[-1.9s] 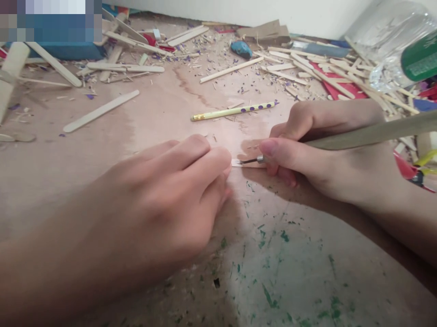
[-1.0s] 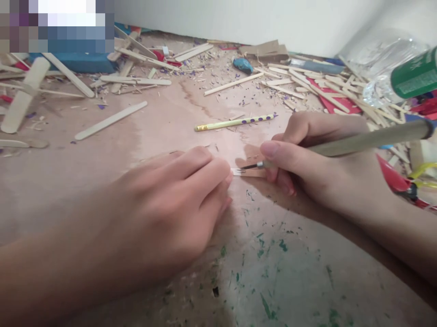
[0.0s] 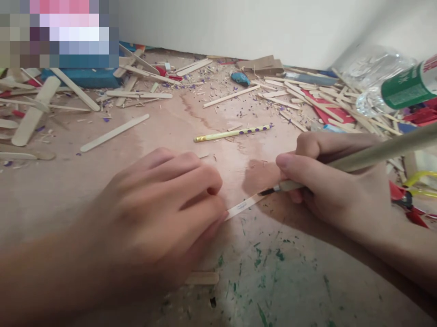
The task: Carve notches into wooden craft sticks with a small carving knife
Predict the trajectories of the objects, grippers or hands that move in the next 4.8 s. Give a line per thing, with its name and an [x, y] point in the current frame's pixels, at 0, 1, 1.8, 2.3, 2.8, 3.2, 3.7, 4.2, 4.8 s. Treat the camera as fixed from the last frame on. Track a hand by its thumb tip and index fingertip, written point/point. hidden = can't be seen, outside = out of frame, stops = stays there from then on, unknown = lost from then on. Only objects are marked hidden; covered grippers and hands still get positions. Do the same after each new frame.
carving knife with olive handle: [352, 163] [341, 169] [331, 173] [312, 186] [310, 187] [307, 188] [308, 188] [309, 196] [312, 200]
narrow notched wooden craft stick: [242, 206] [239, 201] [234, 203] stops
left hand: [225, 207]/[208, 226] [237, 219]/[213, 230] [230, 222]/[241, 186] [233, 223]/[253, 181] [236, 226]/[250, 182] [235, 230]/[252, 178] [235, 232]/[253, 177] [235, 228]/[249, 181] [234, 226]/[234, 185]
right hand: [257, 158]/[306, 195] [253, 163]/[291, 197] [249, 163]/[288, 199] [237, 177]/[276, 209] [232, 182]/[277, 208] [237, 179]/[283, 210] [238, 177]/[277, 208] [237, 189]/[278, 211] [237, 189]/[292, 218]

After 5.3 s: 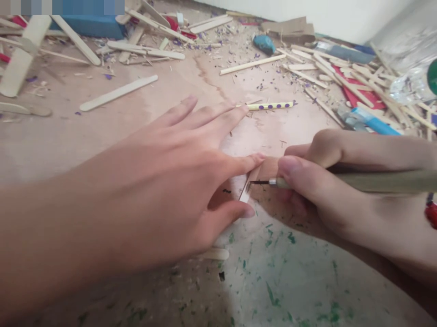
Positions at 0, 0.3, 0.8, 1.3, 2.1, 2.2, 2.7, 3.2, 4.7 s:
carving knife with olive handle: [358, 182] [364, 171] [359, 171] [360, 172] [383, 161] [383, 160] [366, 163] [362, 179] [360, 175]
narrow notched wooden craft stick: [249, 186] [249, 185] [248, 186] [249, 186] [254, 184] stops
left hand: [251, 197]/[245, 173] [253, 202]/[241, 177] [250, 202]/[268, 160] [253, 211]/[260, 159] [247, 174]/[241, 180] [249, 171]/[236, 183] [244, 177]/[226, 191] [238, 189]/[217, 204] [233, 196]/[213, 210]
right hand: [263, 162]/[323, 200] [262, 162]/[313, 200] [253, 166]/[303, 200] [267, 150]/[311, 197] [272, 143]/[310, 192] [270, 142]/[310, 191] [268, 143]/[292, 189] [262, 161]/[310, 198] [275, 157]/[326, 200]

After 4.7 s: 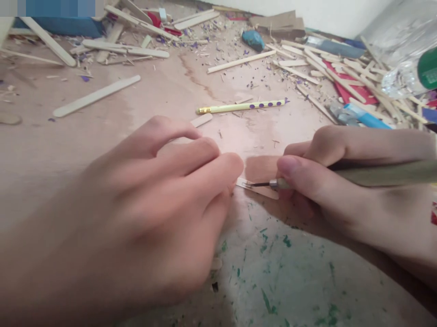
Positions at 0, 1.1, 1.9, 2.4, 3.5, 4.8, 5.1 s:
carving knife with olive handle: [355, 177] [360, 170] [358, 168] [354, 169] [355, 184] [367, 164] [358, 169]
left hand: [224, 201]/[205, 216] [236, 200]/[206, 216] [239, 187]/[211, 218] [242, 192]/[211, 212] [233, 199]/[199, 222] [243, 218]/[253, 168] [244, 226]/[260, 170]
right hand: [267, 158]/[320, 203] [255, 159]/[310, 197] [241, 168]/[295, 196] [246, 167]/[300, 199] [257, 168]/[320, 200] [254, 151]/[297, 192] [254, 159]/[303, 197]

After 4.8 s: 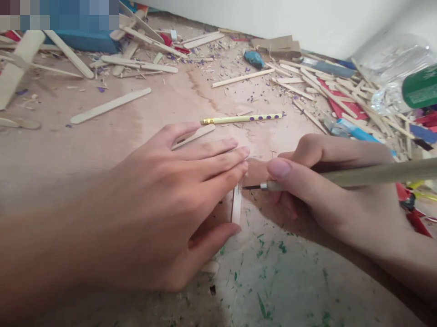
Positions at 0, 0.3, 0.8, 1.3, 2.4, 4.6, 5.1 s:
carving knife with olive handle: [348, 178] [340, 182] [335, 186] [344, 191] [345, 197] hidden hidden
left hand: [241, 223]/[251, 176] [242, 231]/[258, 178] [241, 229]/[252, 180] [245, 224]/[252, 176] [245, 219]/[251, 171] [252, 223]/[249, 169] [247, 224]/[250, 167]
right hand: [252, 162]/[291, 200] [252, 169]/[295, 205] [247, 180]/[290, 207] [253, 182]/[301, 212] [246, 180]/[305, 215] unknown

